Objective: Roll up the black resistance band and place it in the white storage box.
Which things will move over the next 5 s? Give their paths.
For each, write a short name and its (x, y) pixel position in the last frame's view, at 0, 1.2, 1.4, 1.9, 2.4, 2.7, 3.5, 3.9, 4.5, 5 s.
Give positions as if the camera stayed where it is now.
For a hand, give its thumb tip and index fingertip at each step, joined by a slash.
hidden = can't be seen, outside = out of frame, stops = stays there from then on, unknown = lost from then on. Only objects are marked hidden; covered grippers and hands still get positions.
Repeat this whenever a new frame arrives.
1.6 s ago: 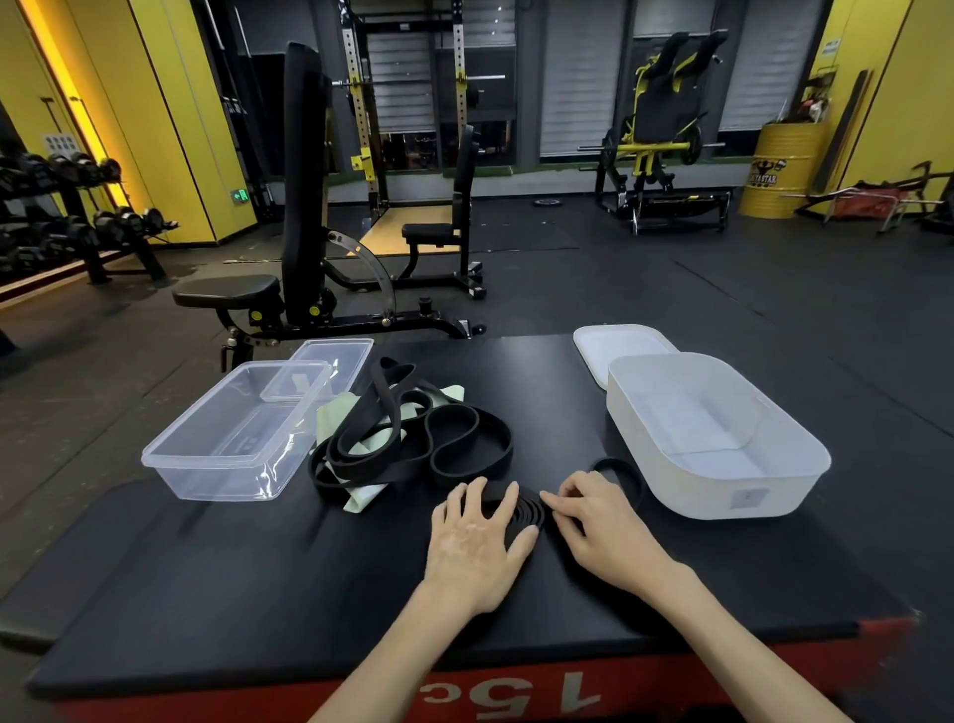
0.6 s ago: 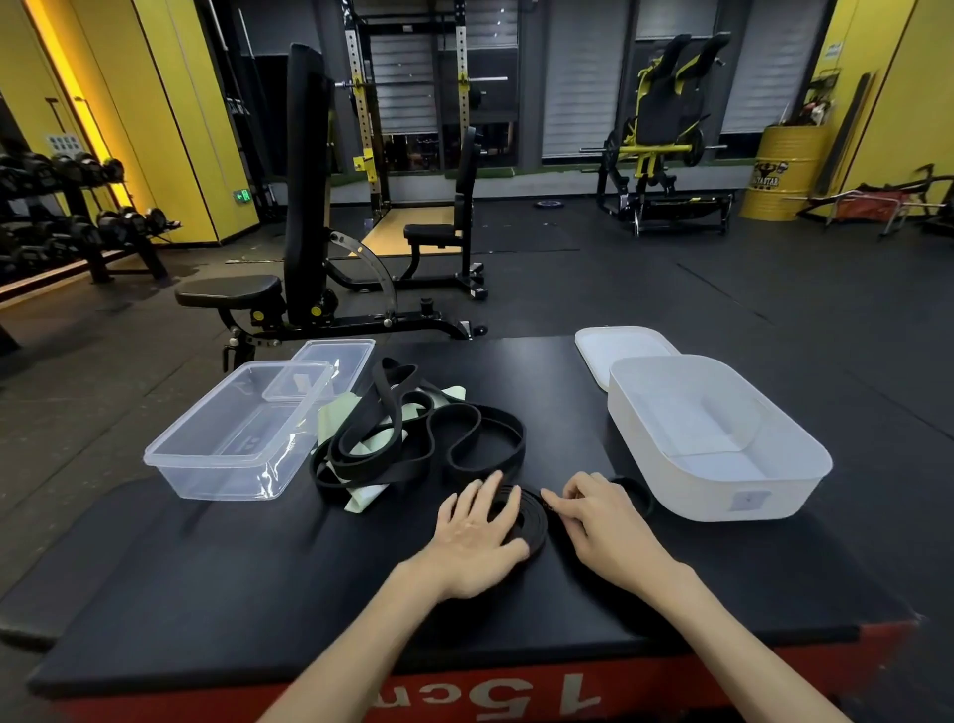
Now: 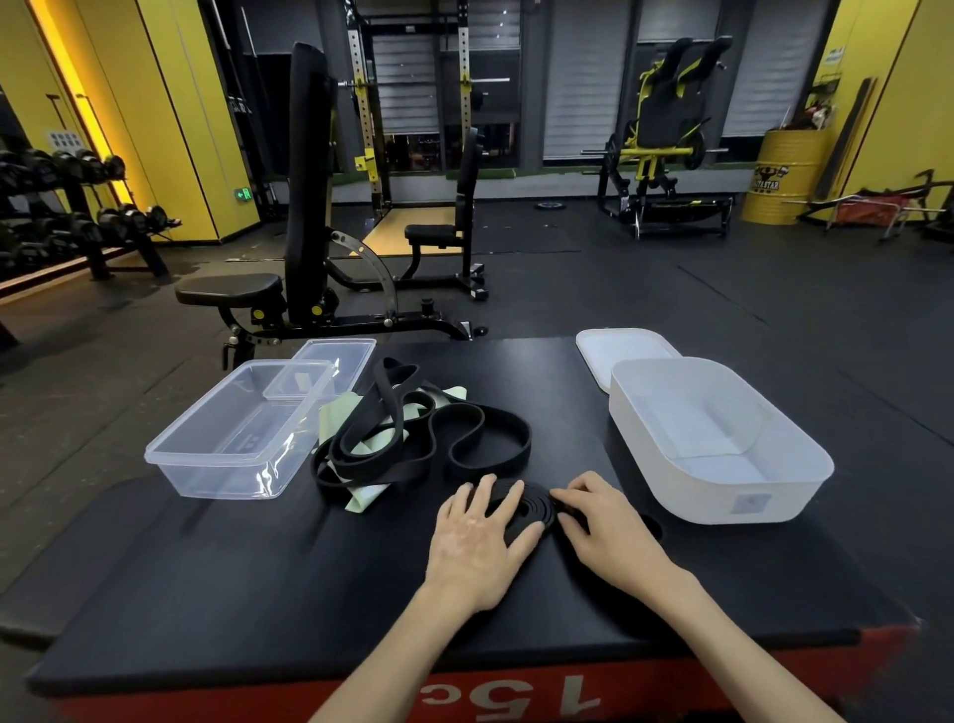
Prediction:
black resistance band: (529, 510) (536, 506) (537, 506) (530, 517) (513, 516) (514, 513) (587, 456) (685, 385) (677, 388) (670, 394)
left hand: (544, 526)/(519, 474) (555, 529)/(525, 487) (557, 512)/(516, 479) (524, 533)/(514, 481) (533, 533)/(503, 506) (542, 536)/(497, 485) (494, 489)/(492, 469) (517, 468)/(522, 450) (517, 470)/(513, 447) (516, 471)/(513, 452)
right hand: (562, 512)/(548, 495) (570, 535)/(574, 536) (563, 517)/(561, 512) (559, 525)/(560, 519) (532, 500)/(541, 500) (534, 499)/(542, 485) (600, 443)/(628, 431) (686, 378)/(710, 363) (677, 398)/(696, 379) (673, 408)/(692, 400)

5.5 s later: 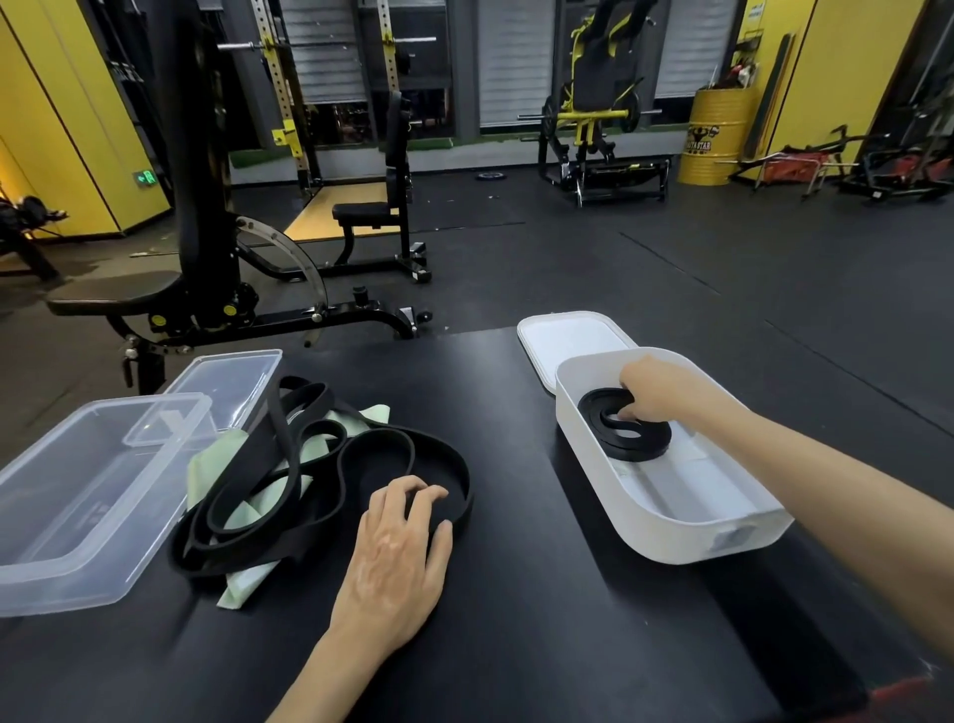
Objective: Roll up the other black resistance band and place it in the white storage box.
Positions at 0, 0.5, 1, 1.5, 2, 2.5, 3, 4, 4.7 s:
black resistance band: (306, 480) (306, 480) (311, 478) (337, 467) (310, 460) (349, 434) (411, 495) (376, 463) (382, 347)
left hand: (443, 525)/(441, 497) (445, 524)/(443, 507) (381, 520)/(395, 494) (264, 521)/(258, 519) (230, 319)/(231, 312) (292, 4)/(305, 45) (309, 234)/(357, 332) (318, 267)/(362, 275) outside
right hand: (621, 410)/(647, 402) (622, 378)/(621, 367) (414, 503)/(438, 505) (436, 560)/(430, 536) (417, 568)/(408, 545) (218, 288)/(239, 286) (324, 309)/(298, 339) (422, 529)/(428, 513) (425, 501)/(418, 502)

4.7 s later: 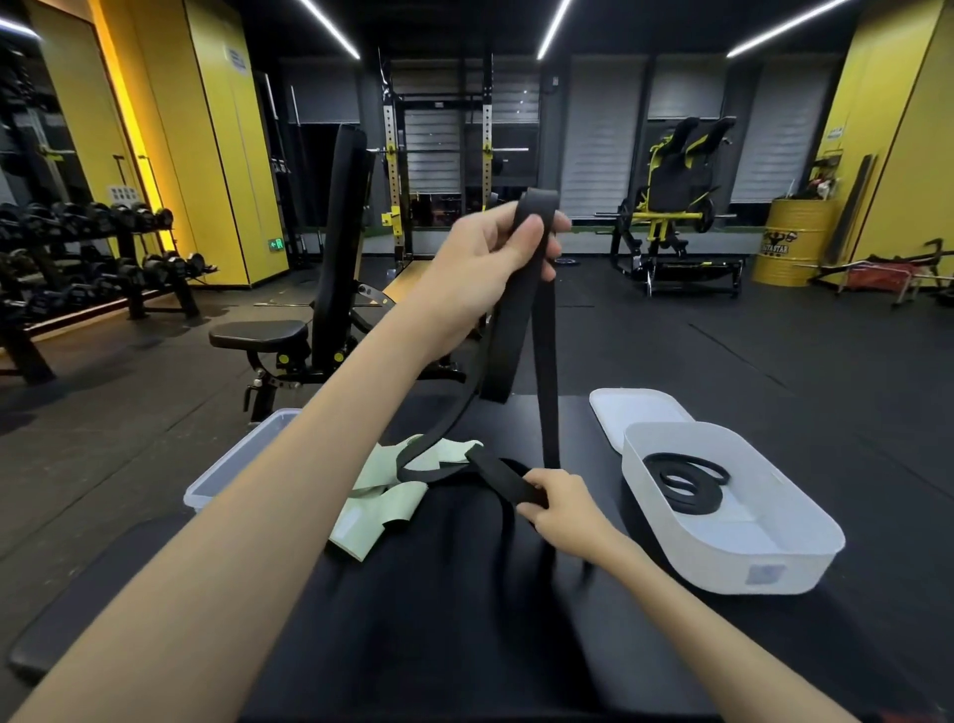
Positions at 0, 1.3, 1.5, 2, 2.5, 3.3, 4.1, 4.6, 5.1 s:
black resistance band: (514, 388) (525, 476) (533, 492) (535, 514) (526, 513) (529, 490) (535, 504) (548, 495) (542, 481)
left hand: (537, 221)/(566, 230) (493, 329)/(532, 343) (502, 397)/(533, 416) (545, 463)/(573, 491) (529, 412)/(534, 438) (539, 388)/(544, 430) (540, 421)/(561, 445) (558, 418)/(572, 440) (567, 430)/(573, 450)
right hand: (523, 505)/(519, 503) (534, 372)/(514, 370) (544, 389)/(531, 387) (536, 424)/(527, 426) (548, 428)/(544, 453) (555, 365)/(529, 378) (551, 373)/(531, 372) (551, 370)/(527, 386) (546, 367)/(524, 381)

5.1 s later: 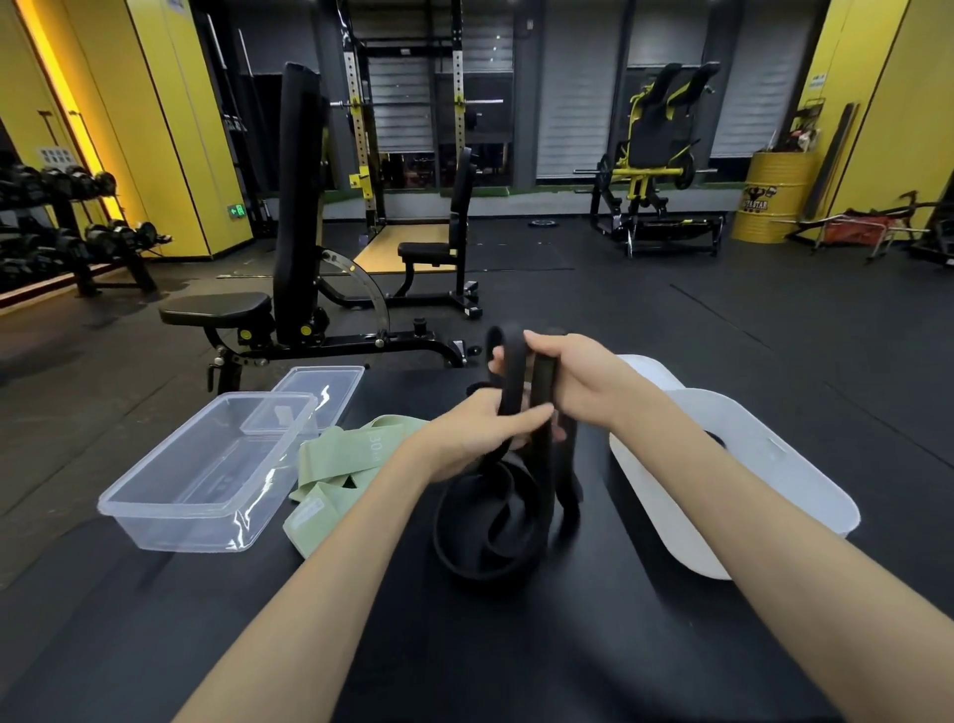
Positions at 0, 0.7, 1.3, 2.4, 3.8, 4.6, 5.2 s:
black resistance band: (522, 470) (525, 457) (515, 463) (500, 486) (508, 492) (520, 462) (552, 422)
left hand: (550, 410)/(557, 432) (530, 415)/(524, 422) (500, 371)/(515, 388) (483, 291)/(506, 300) (498, 415)/(472, 449) (548, 307)/(558, 298) (562, 343)/(593, 377)
right hand: (524, 335)/(498, 353) (499, 321)/(476, 337) (516, 269)/(460, 337) (461, 440)/(459, 419) (542, 377)/(521, 376) (555, 276)/(570, 337) (563, 234)/(527, 260)

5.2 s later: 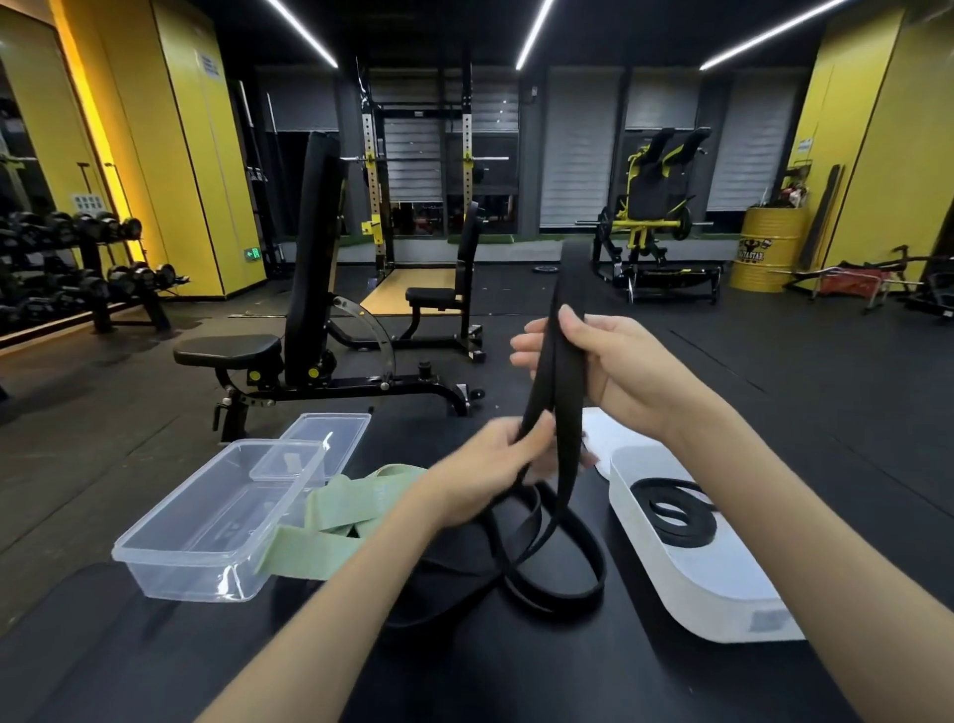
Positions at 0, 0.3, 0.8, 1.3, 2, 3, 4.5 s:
black resistance band: (549, 484) (539, 444) (509, 429) (508, 437) (502, 429) (500, 458) (487, 464)
left hand: (557, 411)/(587, 441) (533, 369)/(571, 422) (510, 344)/(550, 369) (524, 337)/(518, 362) (496, 370)/(519, 389) (490, 405)/(513, 419) (497, 392)/(508, 401)
right hand: (558, 313)/(526, 334) (557, 275)/(506, 297) (531, 292)/(534, 320) (526, 334)/(530, 374) (508, 328)/(493, 336) (495, 394)/(490, 405) (498, 393)/(505, 402)

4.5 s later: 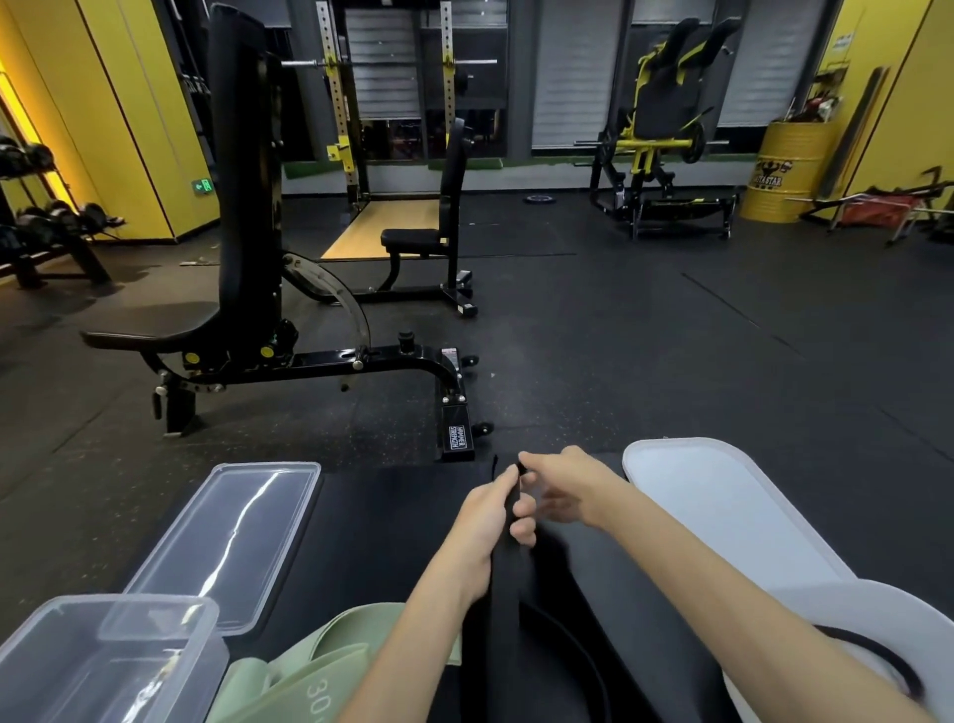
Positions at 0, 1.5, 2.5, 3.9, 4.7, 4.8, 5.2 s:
black resistance band: (507, 596) (570, 682) (570, 637) (581, 606) (611, 676) (619, 704) outside
left hand: (519, 465)/(539, 484) (584, 577)/(604, 615) (540, 561)/(588, 586) (582, 564)/(575, 553) (598, 570)/(649, 623) (596, 561)/(655, 608) (588, 662)/outside
right hand: (517, 455)/(530, 468) (528, 498)/(510, 519) (537, 504)/(495, 533) (564, 433)/(531, 437) (554, 429)/(508, 442) (541, 451)/(497, 456) (568, 464)/(538, 456)

